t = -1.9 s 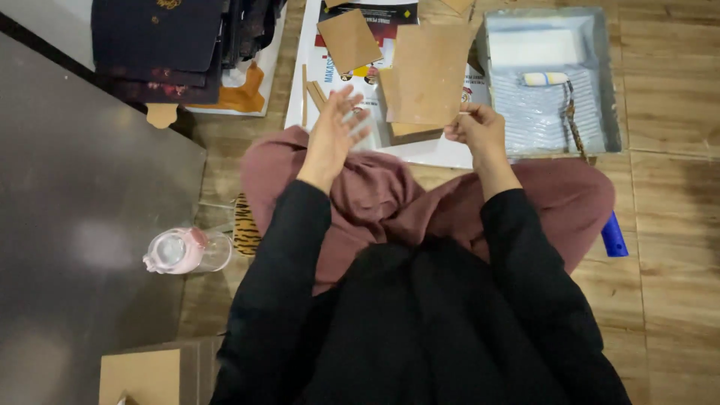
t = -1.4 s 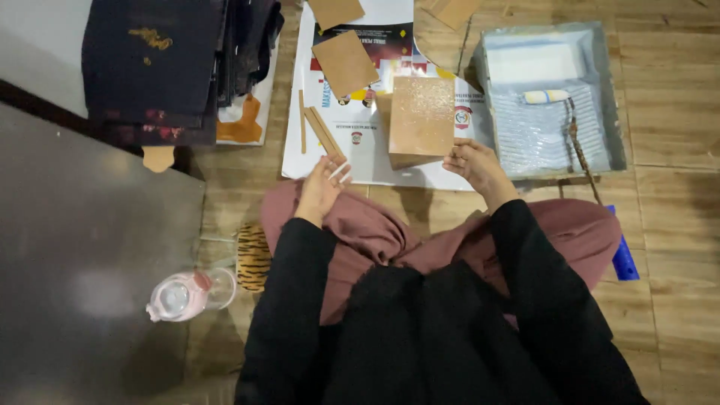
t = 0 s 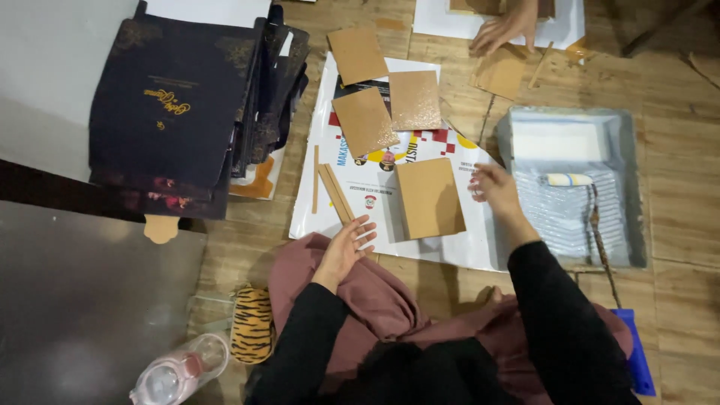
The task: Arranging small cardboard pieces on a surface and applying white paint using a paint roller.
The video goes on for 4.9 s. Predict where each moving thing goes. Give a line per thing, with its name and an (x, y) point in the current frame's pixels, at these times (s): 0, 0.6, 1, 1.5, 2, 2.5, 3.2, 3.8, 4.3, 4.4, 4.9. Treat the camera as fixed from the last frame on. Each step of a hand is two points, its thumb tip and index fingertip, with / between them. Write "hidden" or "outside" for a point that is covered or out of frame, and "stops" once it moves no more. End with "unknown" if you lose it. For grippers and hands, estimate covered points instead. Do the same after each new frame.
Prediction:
left hand: (354, 222)/(366, 217) (401, 244)/(400, 234) (415, 251)/(406, 230) (409, 250)/(402, 231) (416, 257)/(403, 230) (416, 242)/(398, 232) (434, 255)/(411, 233) (430, 258)/(399, 224) (434, 261)/(408, 224) (425, 249)/(402, 224) (424, 230)/(391, 214)
right hand: (481, 176)/(477, 165) (469, 242)/(465, 229) (454, 241)/(457, 225) (455, 238)/(461, 223) (452, 241)/(459, 223) (461, 219)/(460, 222) (446, 231)/(452, 232) (433, 235)/(455, 221) (438, 230)/(458, 219) (438, 230)/(455, 222) (446, 221)/(459, 215)

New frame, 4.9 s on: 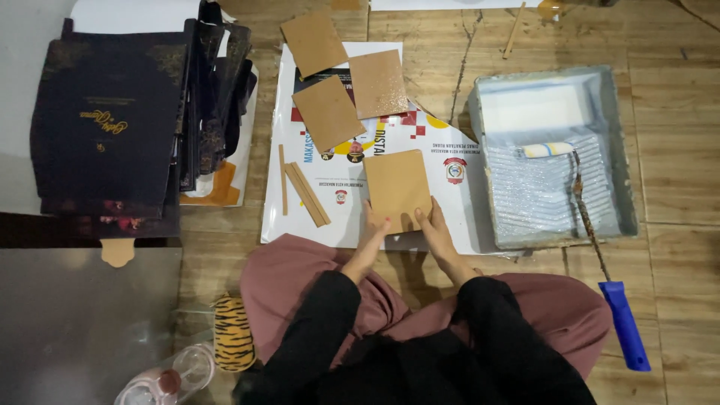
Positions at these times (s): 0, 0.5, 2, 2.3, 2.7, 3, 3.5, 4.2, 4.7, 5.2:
glossy glue-coated cardboard rectangle: (378, 83) (378, 83) (378, 83) (378, 83) (378, 83) (378, 83) (378, 83) (395, 75) (387, 83) (387, 83)
left hand: (393, 218)/(364, 203) (397, 237)/(370, 200) (385, 238)/(368, 217) (384, 237)/(366, 226) (383, 238)/(366, 216) (351, 192)/(352, 187) (369, 130)/(370, 138) (412, 93)/(420, 100) (345, 172)/(352, 168) (362, 233)/(358, 224)
right hand: (416, 206)/(433, 197) (419, 213)/(436, 197) (425, 229)/(432, 207) (427, 226)/(434, 205) (422, 224)/(428, 205) (421, 222)/(438, 202) (457, 211)/(443, 216) (452, 208)/(442, 213) (449, 215)/(436, 219) (437, 230)/(444, 224)

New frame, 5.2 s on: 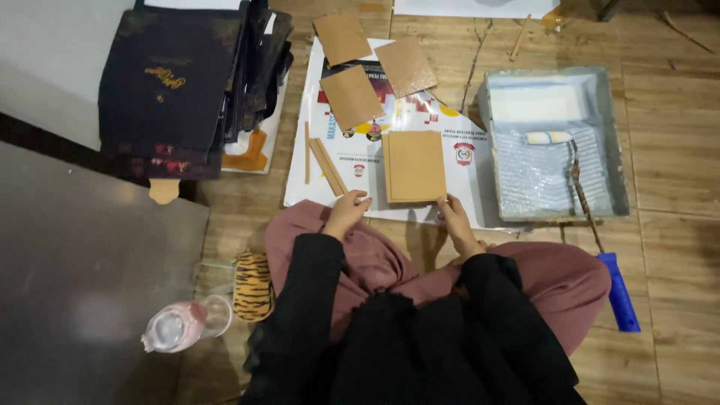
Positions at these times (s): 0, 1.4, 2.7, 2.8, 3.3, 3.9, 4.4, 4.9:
thin cardboard strip: hidden hidden hidden hidden (427, 198) (431, 198) (413, 196) (402, 194)
bunch of thin cardboard strips: (327, 166) (320, 159) (357, 184) (383, 206) (401, 211) (358, 197) (354, 192) (365, 194)
left hand: (369, 201)/(365, 195) (323, 159)/(298, 154) (359, 176)/(361, 176) (388, 193)/(388, 198) (395, 212)/(405, 213) (364, 189)/(365, 185) (358, 184)/(360, 179) (372, 189)/(373, 188)
right hand: (440, 197)/(446, 196) (419, 209)/(440, 193) (462, 183)/(468, 169) (449, 184)/(447, 175) (425, 198)/(416, 197) (434, 193)/(425, 193) (425, 196)/(413, 196) (402, 199)/(400, 196)

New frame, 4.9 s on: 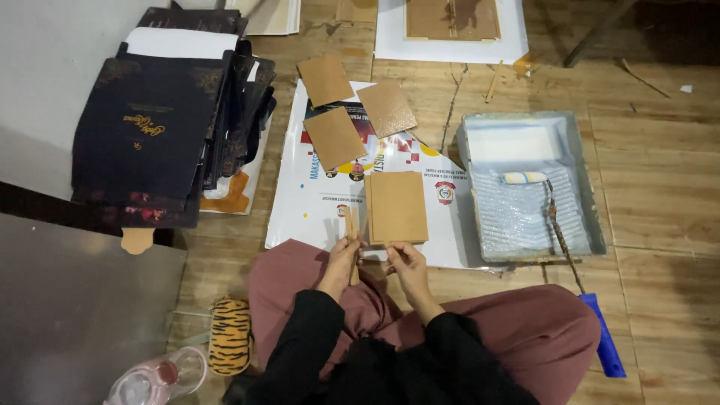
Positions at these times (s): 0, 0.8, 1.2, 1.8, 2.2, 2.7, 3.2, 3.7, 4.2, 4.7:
thin cardboard strip: (389, 245) (391, 249) (391, 251) (395, 249) (382, 215) (378, 210) stops
right hand: (389, 251)/(387, 248) (392, 257)/(393, 254) (390, 259)/(393, 255) (396, 255)/(398, 254) (387, 216)/(388, 216) (383, 211)/(385, 210) (383, 210)/(387, 209) (381, 229)/(381, 204) stops

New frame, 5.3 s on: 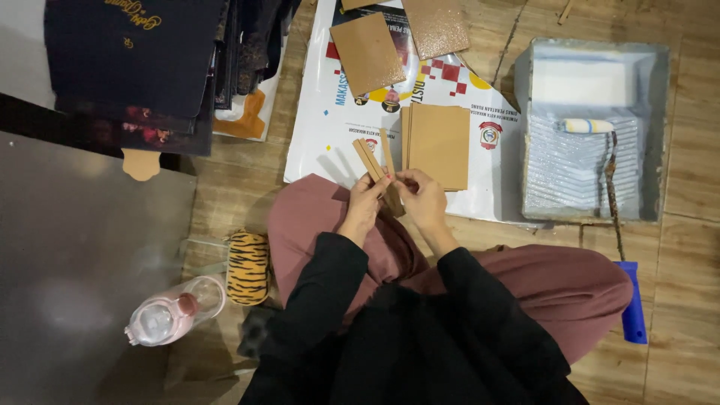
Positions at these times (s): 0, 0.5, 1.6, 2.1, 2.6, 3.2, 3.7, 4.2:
thin cardboard strip: (389, 165) (422, 155) (435, 131) (438, 126) (455, 103) (473, 90) (464, 135) (430, 153)
left hand: (389, 177)/(385, 170) (370, 171)/(381, 168) (386, 176)/(386, 175) stops
right hand: (397, 186)/(398, 176) (427, 159)/(423, 152) (442, 143)/(442, 143) (439, 140)/(439, 138) (455, 122)/(447, 113) (470, 116)/(458, 104) (467, 142)/(463, 138) (436, 155)/(440, 152)

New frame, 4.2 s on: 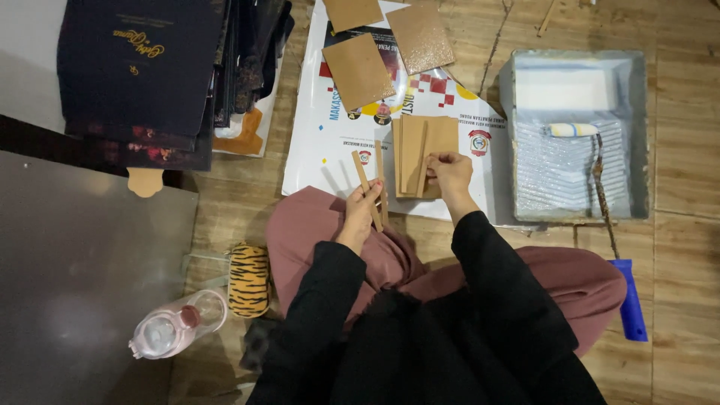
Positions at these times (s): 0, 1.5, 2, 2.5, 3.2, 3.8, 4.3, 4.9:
thin cardboard strip: (424, 159) (410, 156) (407, 154) (407, 154) (409, 154) (406, 157) (397, 162) (411, 152)
thin cardboard strip: (381, 183) (384, 181) (381, 177) (434, 154) (449, 154) stops
bunch of thin cardboard strips: (367, 191) (370, 191) (366, 187) (365, 191) (369, 190) (371, 191) (377, 165) (380, 157)
left hand: (379, 183)/(378, 181) (382, 182)/(381, 183) (377, 181)/(375, 179) (362, 183)/(373, 174) (369, 180)/(377, 176) (379, 182)/(379, 178) (397, 167)/(396, 166) (411, 173)/(403, 169)
right hand: (430, 160)/(433, 157) (414, 157)/(417, 153) (384, 190)/(390, 184) (434, 166)/(438, 158) (405, 171)/(414, 171) (410, 176)/(417, 171) (395, 188)/(393, 187) (405, 194)/(402, 192)

